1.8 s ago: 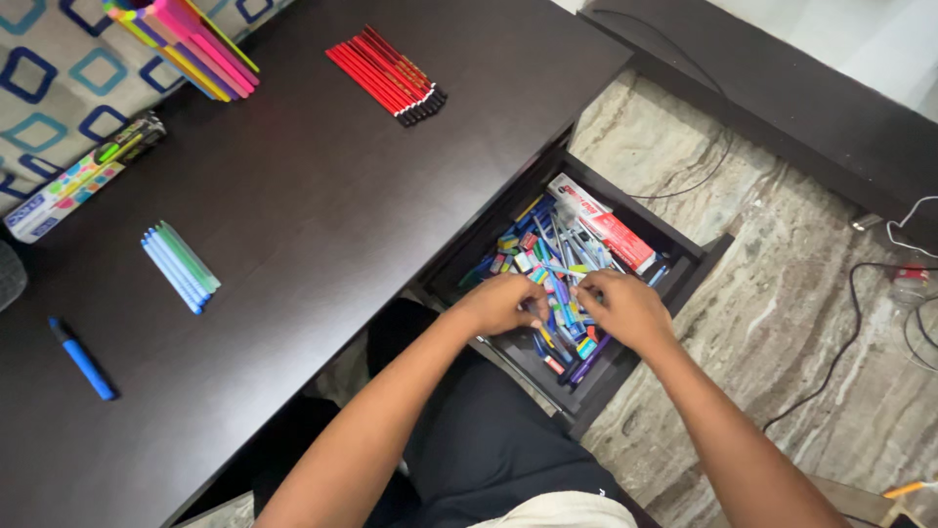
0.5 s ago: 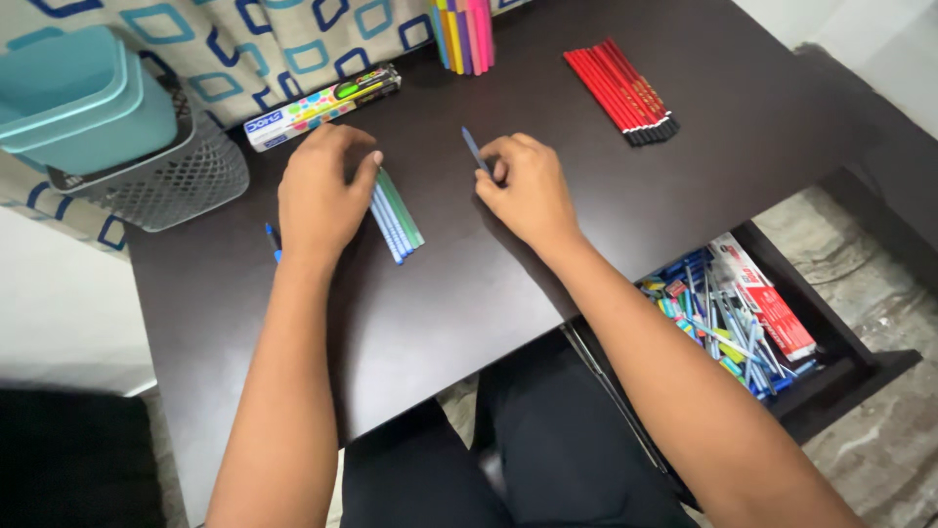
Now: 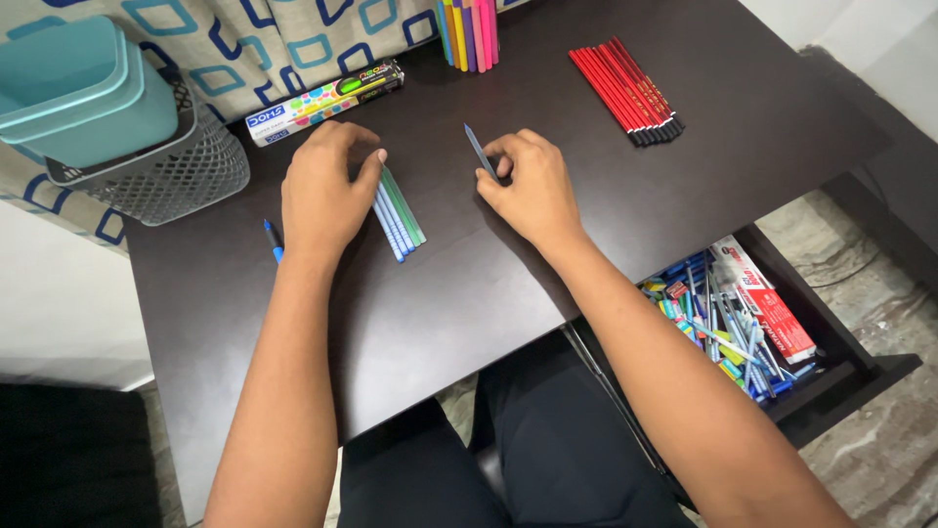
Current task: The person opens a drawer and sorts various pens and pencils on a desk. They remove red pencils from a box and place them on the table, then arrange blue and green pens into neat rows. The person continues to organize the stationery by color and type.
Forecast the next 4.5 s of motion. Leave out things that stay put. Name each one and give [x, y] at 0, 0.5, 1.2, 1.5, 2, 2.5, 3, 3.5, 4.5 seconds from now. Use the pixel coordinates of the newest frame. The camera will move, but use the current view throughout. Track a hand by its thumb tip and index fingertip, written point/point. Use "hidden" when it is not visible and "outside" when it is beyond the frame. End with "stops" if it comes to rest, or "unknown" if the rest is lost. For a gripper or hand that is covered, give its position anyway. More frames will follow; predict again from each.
grey-blue pen: hidden hidden hidden hidden hidden hidden [680, 315] [550, 179] [483, 151]
left hand: [381, 157]/[373, 144] [392, 159]/[383, 145] [658, 359]/[661, 360] [651, 358]/[654, 357] [657, 378]/[648, 378] [668, 375]/[657, 373] [663, 329]/[659, 317] [503, 185]/[513, 169] [479, 188]/[482, 167]
right hand: [482, 175]/[487, 154] [517, 150]/[523, 143] [724, 376]/[723, 367] [712, 386]/[717, 373] [705, 386]/[711, 371] [730, 378]/[729, 357] [687, 341]/[688, 320] [568, 195]/[572, 189] [498, 172]/[496, 164]

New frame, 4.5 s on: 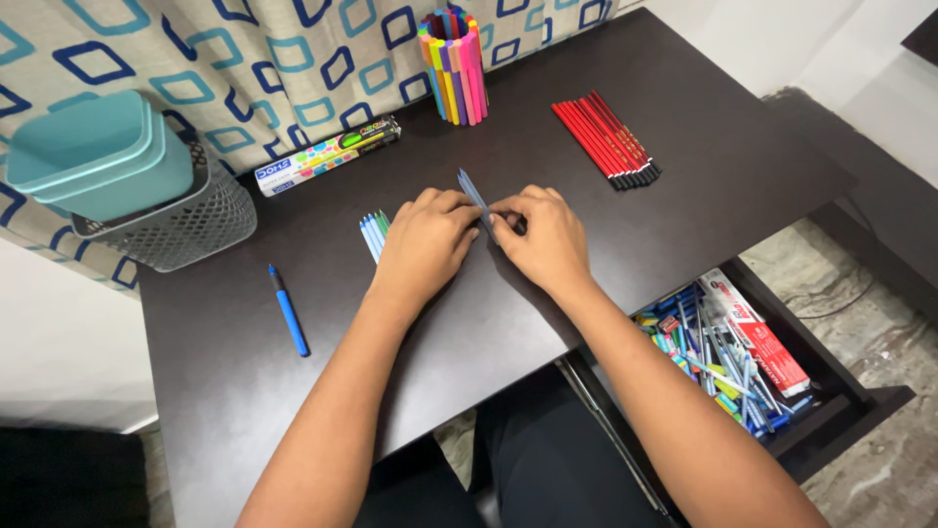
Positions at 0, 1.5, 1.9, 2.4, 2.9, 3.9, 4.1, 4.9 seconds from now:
red and white Nataraj pencil box: [755, 333] [755, 333] [753, 329] [751, 339] [915, 295] [472, 201] [456, 207] [459, 219]
left hand: [476, 235]/[478, 215] [478, 236]/[480, 212] [528, 245]/[531, 223] [779, 320]/[791, 316] [766, 341]/[795, 328] [485, 236]/[457, 187] [473, 236]/[446, 192] [454, 219]/[471, 186]
right hand: [493, 219]/[491, 212] [572, 253]/[572, 239] [772, 353]/[784, 337] [765, 372]/[788, 367] [933, 359]/[928, 355] [556, 202]/[553, 152] [574, 183]/[573, 161] [560, 206]/[563, 194]

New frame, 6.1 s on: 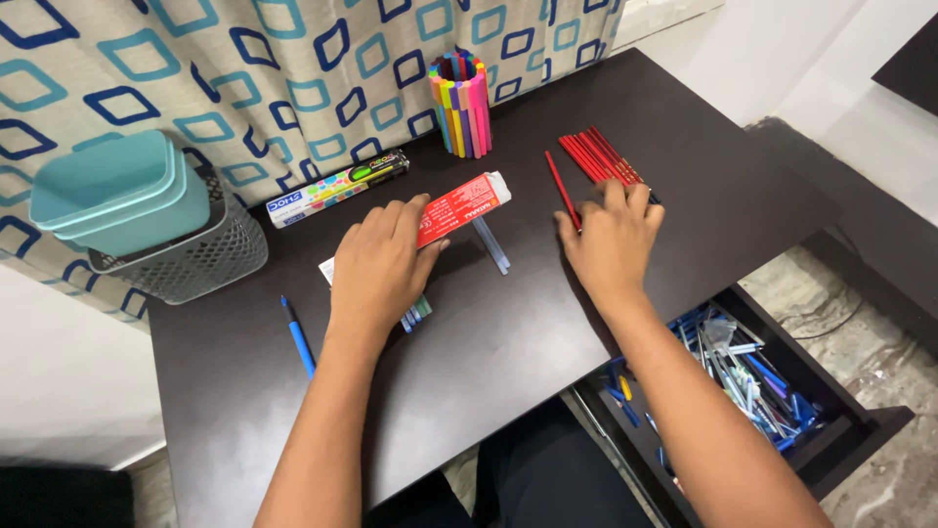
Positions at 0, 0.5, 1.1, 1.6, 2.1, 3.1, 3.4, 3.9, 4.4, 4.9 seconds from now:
red and white Nataraj pencil box: [419, 226] [404, 215] [396, 218] [396, 217] [398, 215] [400, 223] [403, 223] [400, 223] [402, 224] [419, 225]
red pencil with black end: [564, 195] [596, 129] [555, 136] [535, 139] [474, 169] hidden hidden hidden hidden hidden
red pencil with black end: [588, 172] [588, 172] [588, 172] [588, 172] [588, 172] [588, 172] [588, 172] [577, 184] [550, 194] [599, 169]
left hand: [445, 244]/[423, 196] [427, 236]/[408, 186] [422, 237]/[400, 186] [421, 236]/[399, 185] [421, 236]/[398, 186] [427, 239]/[401, 192] [429, 241]/[404, 193] [427, 241]/[402, 192] [428, 242]/[405, 192] [444, 248]/[424, 196]
right hand: [561, 221]/[581, 214] [551, 166]/[619, 101] [521, 144]/[629, 103] [507, 149]/[598, 97] [485, 162]/[490, 151] [567, 199]/[598, 160] [577, 218]/[603, 182] [569, 215]/[583, 206] [559, 211]/[553, 191] [572, 171]/[577, 160]

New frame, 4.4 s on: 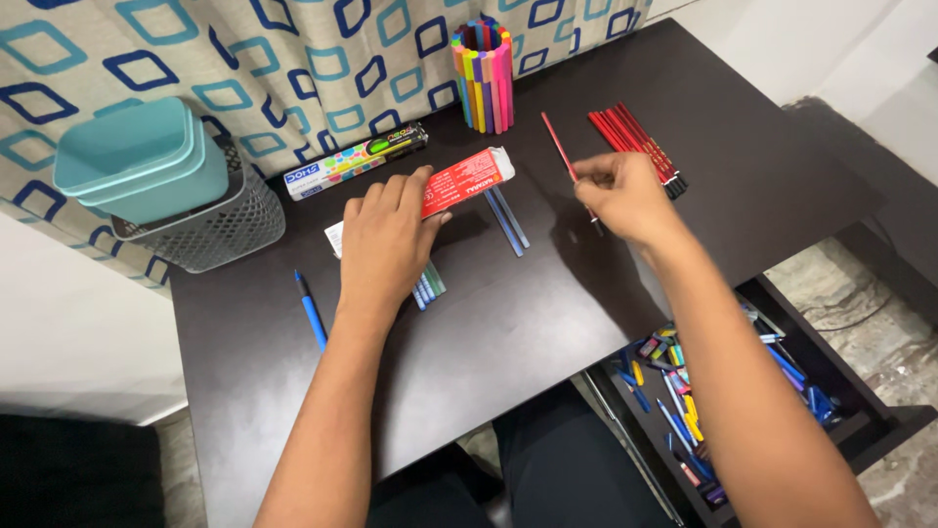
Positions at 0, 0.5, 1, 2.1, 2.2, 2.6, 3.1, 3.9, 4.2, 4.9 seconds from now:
red and white Nataraj pencil box: [421, 198] [438, 200] [439, 202] [445, 213] [448, 213] [448, 184] [437, 221] [424, 260] [437, 263] [481, 257]
red pencil with black end: [572, 173] [628, 147] [555, 173] hidden hidden hidden hidden hidden hidden hidden
red pencil with black end: [614, 147] [614, 147] [614, 147] [614, 147] [614, 147] [614, 147] [614, 147] [603, 208] [708, 168] [740, 204]
left hand: [447, 218]/[425, 166] [462, 225]/[444, 170] [463, 223]/[446, 170] [473, 233]/[458, 176] [475, 236]/[459, 178] [473, 211]/[459, 150] [467, 248]/[443, 184] [455, 282]/[432, 221] [467, 286]/[445, 224] [505, 283]/[486, 220]
right hand: [581, 191]/[575, 169] [599, 149]/[605, 137] [568, 159]/[546, 168] [525, 206]/[527, 194] [523, 210]/[521, 199] [613, 199]/[625, 173] [609, 207]/[636, 170] [618, 215]/[612, 187] [642, 173]/[634, 172] [677, 194]/[698, 184]

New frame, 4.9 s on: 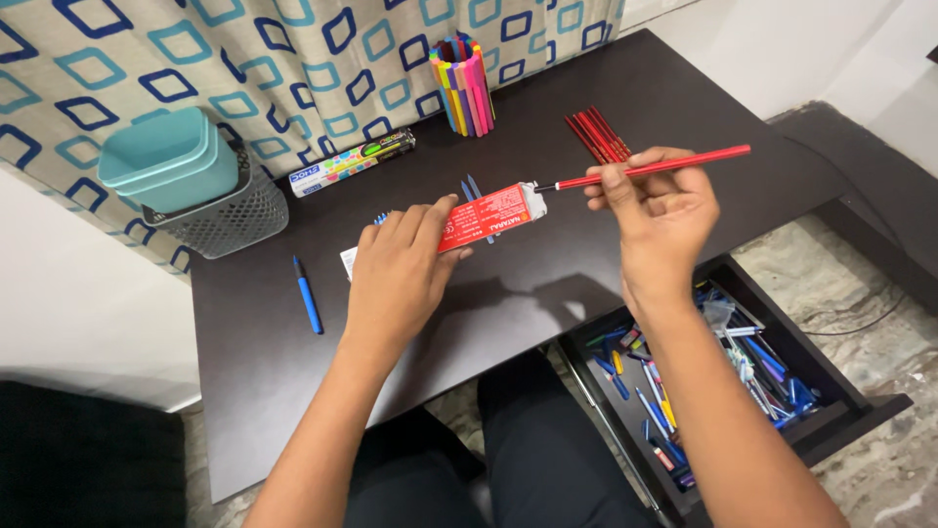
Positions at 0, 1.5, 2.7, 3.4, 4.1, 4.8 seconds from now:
red and white Nataraj pencil box: [444, 229] [466, 233] [448, 244] [455, 255] [460, 248] [453, 204]
red pencil with black end: [594, 150] [594, 150] [570, 181] [630, 162] [574, 202] [542, 194]
left hand: [467, 253]/[447, 197] [488, 255]/[470, 203] [471, 264]/[453, 213] [476, 276]/[461, 224] [482, 268]/[464, 217] [473, 223]/[466, 175]
right hand: [607, 168]/[627, 160] [598, 202]/[570, 197] [591, 203]/[596, 197] [591, 195]/[727, 106] [584, 201]/[640, 162] [551, 203]/[556, 189]

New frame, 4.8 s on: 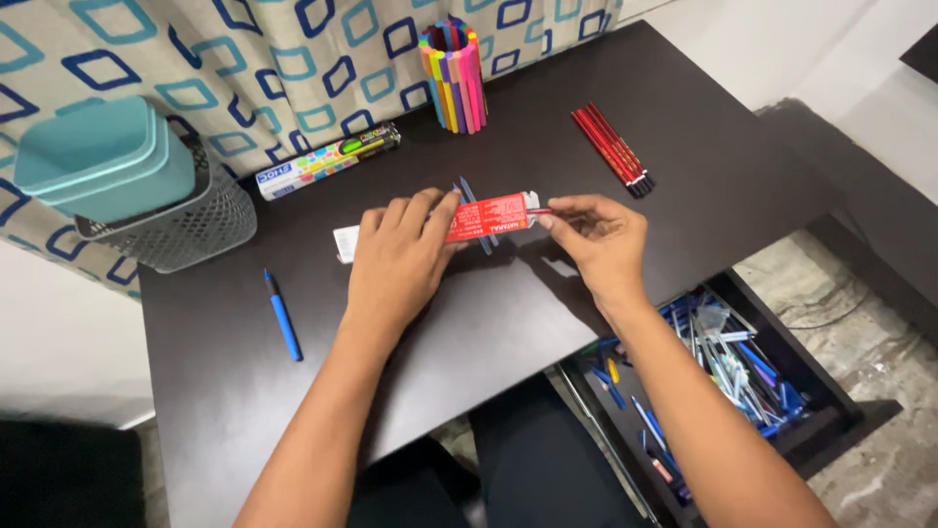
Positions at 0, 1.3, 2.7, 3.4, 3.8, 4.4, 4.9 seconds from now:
red pencil with black end: [604, 154] [604, 154] [616, 165] [561, 185] hidden hidden hidden
left hand: [463, 244]/[454, 192] [448, 236]/[433, 179] [452, 241]/[435, 185] [456, 248]/[440, 187] stops
right hand: [547, 219]/[552, 204] [594, 187]/[618, 154] [598, 183]/[667, 100] [593, 170]/[621, 141] [530, 204]/[540, 196] [526, 212]/[516, 210] [595, 197]/[615, 163]

